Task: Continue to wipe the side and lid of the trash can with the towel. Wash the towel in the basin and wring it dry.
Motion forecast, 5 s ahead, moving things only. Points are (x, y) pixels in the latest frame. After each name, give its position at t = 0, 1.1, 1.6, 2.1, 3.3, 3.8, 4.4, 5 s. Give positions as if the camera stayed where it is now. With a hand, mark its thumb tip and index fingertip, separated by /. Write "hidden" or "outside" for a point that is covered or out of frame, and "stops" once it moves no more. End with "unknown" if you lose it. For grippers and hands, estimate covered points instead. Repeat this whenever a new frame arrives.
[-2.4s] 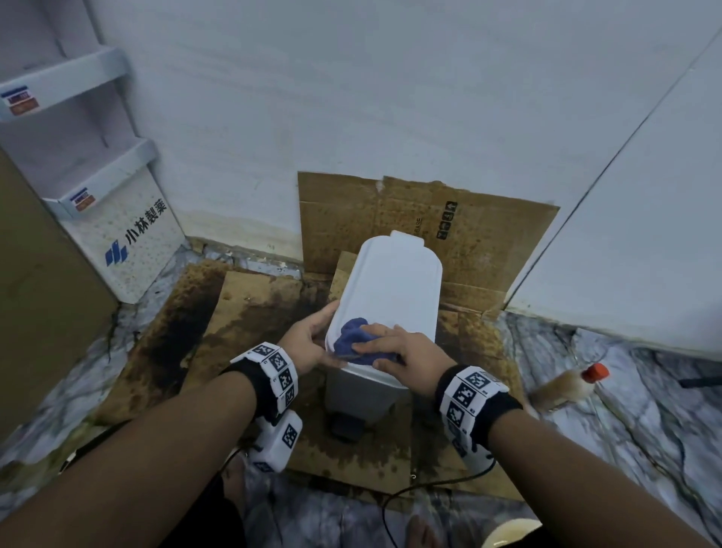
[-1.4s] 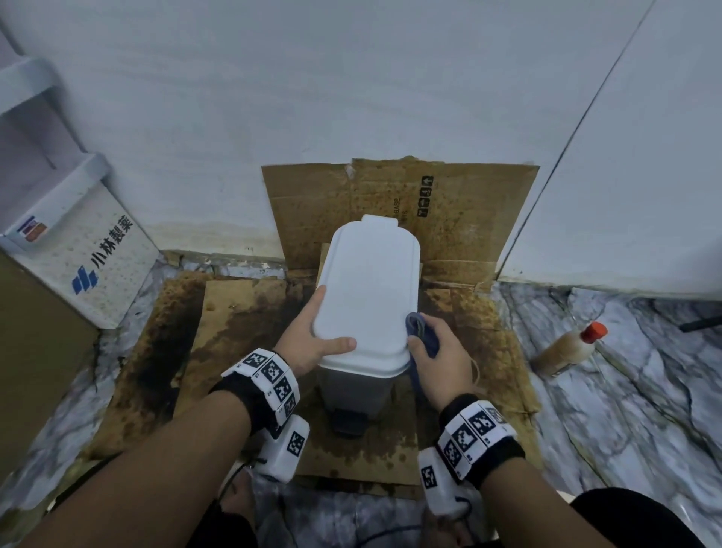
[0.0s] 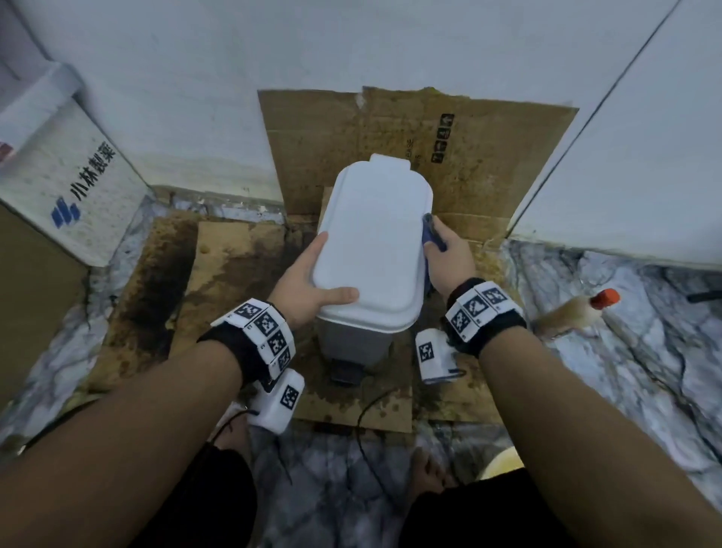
blue towel: (431, 235) (310, 334) (357, 329) hidden hidden outside stops
left hand: (367, 289)/(334, 234) (315, 274)/(323, 245) (291, 270)/(294, 264) unknown
right hand: (430, 240)/(432, 214) (305, 326)/(319, 291) (354, 319)/(362, 277) unknown

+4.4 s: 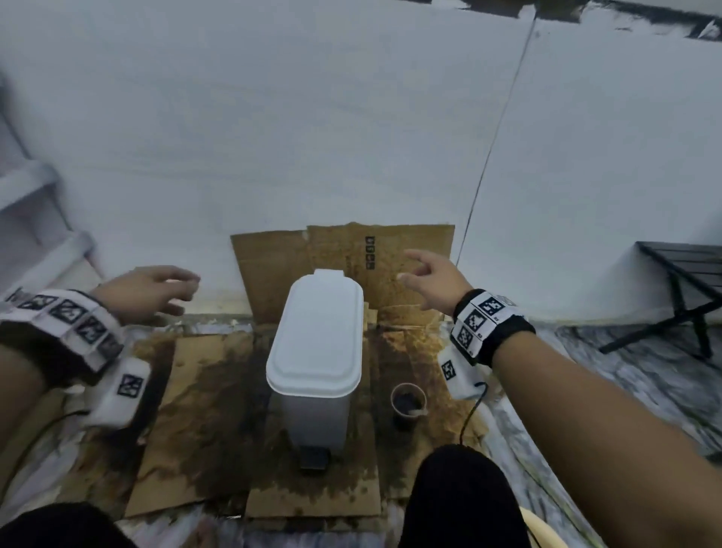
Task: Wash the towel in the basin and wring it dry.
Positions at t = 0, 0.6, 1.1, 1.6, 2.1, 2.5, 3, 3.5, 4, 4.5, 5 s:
white pedal trash can: (318, 359) (319, 344) (312, 348) (329, 370) (329, 368) (332, 371) (332, 370) (329, 351) (350, 401) stops

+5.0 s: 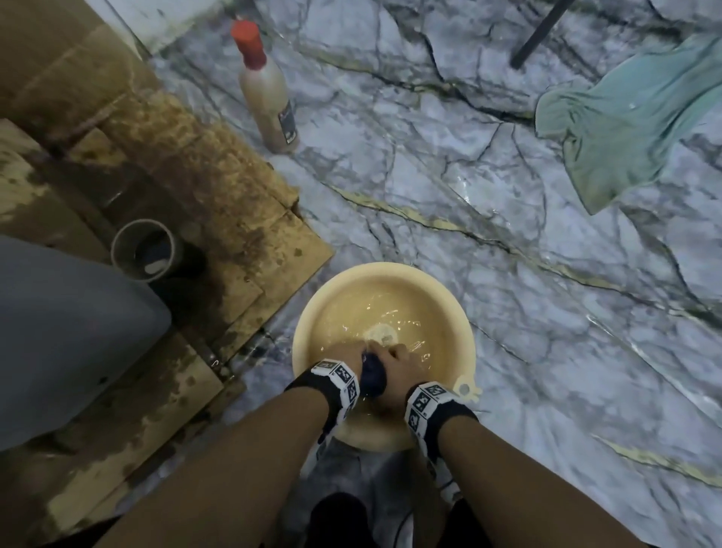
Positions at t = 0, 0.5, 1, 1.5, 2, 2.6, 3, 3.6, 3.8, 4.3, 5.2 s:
blue towel: (373, 374) (368, 401) (375, 382) (376, 369) (377, 362) (382, 358) (381, 366) (377, 360) (379, 357) (369, 369) hidden
left hand: (360, 366)/(360, 350) (346, 414)/(346, 399) (362, 394)/(359, 384) (377, 359)/(369, 376) (360, 329)/(362, 370) (366, 328)/(362, 366) (370, 330)/(360, 367) (370, 323)/(356, 363) (370, 322)/(366, 355) (353, 353)/(330, 317) unknown
right hand: (370, 402)/(372, 340) (377, 421)/(366, 389) (382, 401)/(372, 386) (388, 364)/(368, 336) (376, 349)/(367, 339) (379, 338)/(379, 361) (373, 337)/(384, 364) (379, 336)/(376, 359) (381, 330)/(374, 350) (384, 344)/(376, 341) outside

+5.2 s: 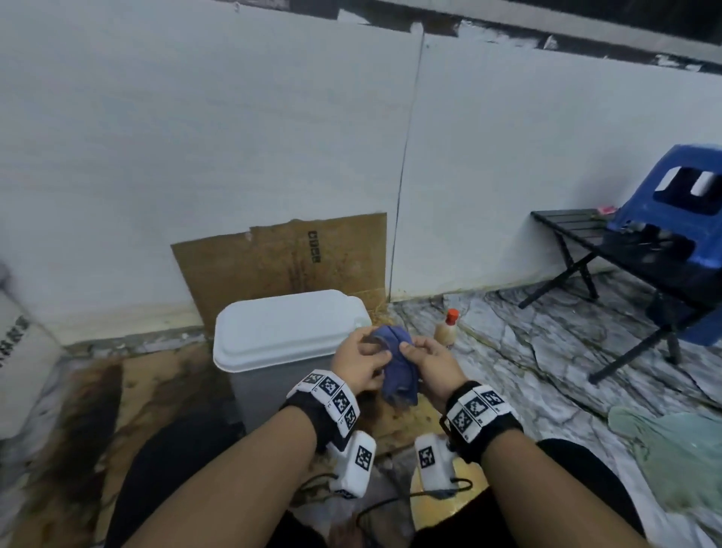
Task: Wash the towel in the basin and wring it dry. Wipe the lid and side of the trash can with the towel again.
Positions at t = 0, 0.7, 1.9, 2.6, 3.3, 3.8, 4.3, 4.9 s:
white pedal trash can: (288, 353) (282, 348) (283, 350) (280, 352) (291, 354) (295, 358) (307, 342) (297, 356)
blue towel: (396, 362) (376, 348) (366, 322) (345, 295) (368, 301) (322, 290) (217, 313) (338, 304)
left hand: (390, 355)/(388, 336) (330, 340)/(329, 322) (329, 331)/(320, 313) (330, 333)/(320, 313) (317, 316)/(313, 304) (243, 368)/(216, 334) (242, 365)/(221, 328) (246, 364)/(221, 336)
right hand: (401, 346)/(404, 351) (372, 333)/(372, 318) (359, 320)/(360, 316) (347, 300)/(342, 286) (373, 297)/(376, 287) (322, 308)/(321, 286) (226, 329)/(210, 313) (343, 318)/(340, 297)

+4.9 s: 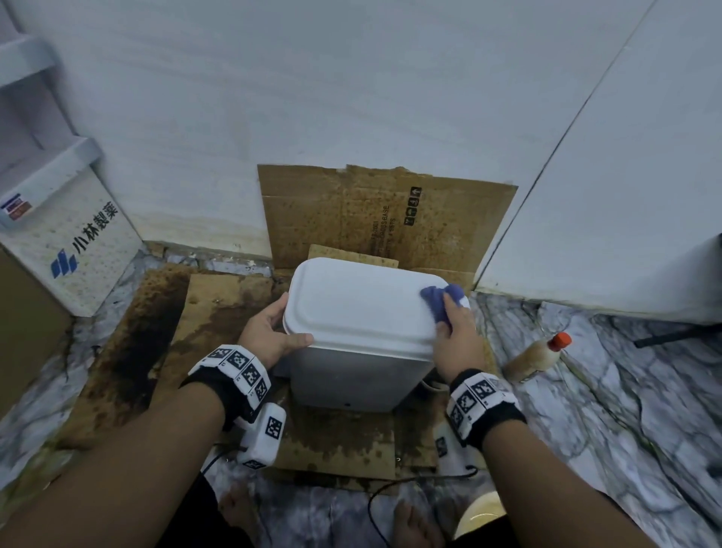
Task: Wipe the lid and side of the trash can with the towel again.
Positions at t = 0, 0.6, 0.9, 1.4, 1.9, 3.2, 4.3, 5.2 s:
white pedal trash can: (363, 330) (373, 330) (370, 325) (368, 334) (367, 324) (282, 314) (258, 317) (262, 312)
blue towel: (440, 301) (295, 302) (344, 332) (459, 334) (488, 328) (348, 298) (299, 307) (379, 342)
left hand: (313, 342)/(291, 296) (257, 286)/(296, 297) (270, 286)/(302, 296) (295, 304)/(299, 298) (449, 336)/(452, 299) (275, 277)/(277, 233) (230, 276)/(232, 230) (199, 275)/(197, 231)
right hand: (442, 322)/(444, 292) (293, 338)/(280, 298) (364, 371)/(338, 336) (465, 359)/(465, 325) (505, 322)/(485, 319) (349, 294)/(354, 282) (288, 329)/(300, 289) (378, 346)/(383, 330)

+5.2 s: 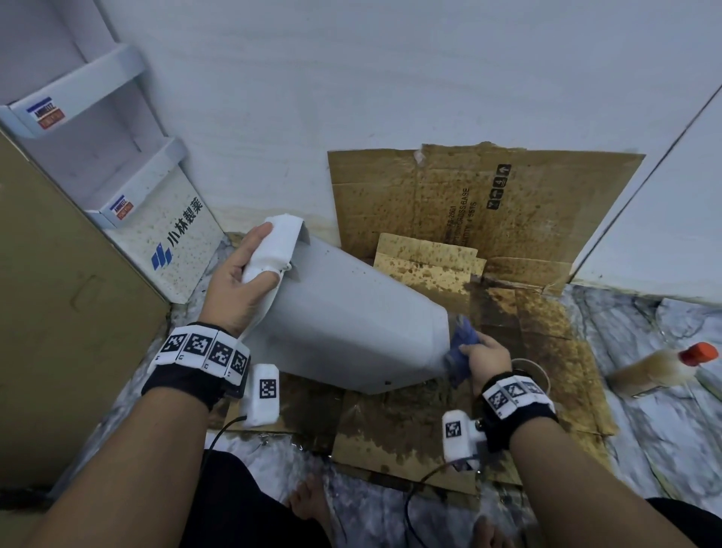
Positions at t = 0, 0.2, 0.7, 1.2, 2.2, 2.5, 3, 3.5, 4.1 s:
white pedal trash can: (338, 314) (343, 314) (322, 316) (335, 314) (356, 318) (362, 323) (335, 341) (339, 339) (372, 327)
blue towel: (461, 346) (448, 298) (348, 235) (401, 278) (459, 335) (470, 346) (336, 253) (344, 225) (413, 241)
left hand: (276, 276)/(273, 228) (282, 280)/(281, 230) (304, 289)/(303, 232) (296, 284)/(291, 233) (303, 278)/(297, 230) (312, 292)/(303, 236) (346, 316)/(322, 244) (356, 317)/(313, 249) (428, 313)/(380, 242)
right hand: (461, 351)/(466, 331) (445, 304)/(452, 277) (334, 264)/(343, 228) (401, 298)/(402, 270) (458, 360)/(462, 337) (478, 343)/(467, 337) (332, 284)/(330, 251) (343, 241)/(342, 223) (411, 257)/(408, 235)

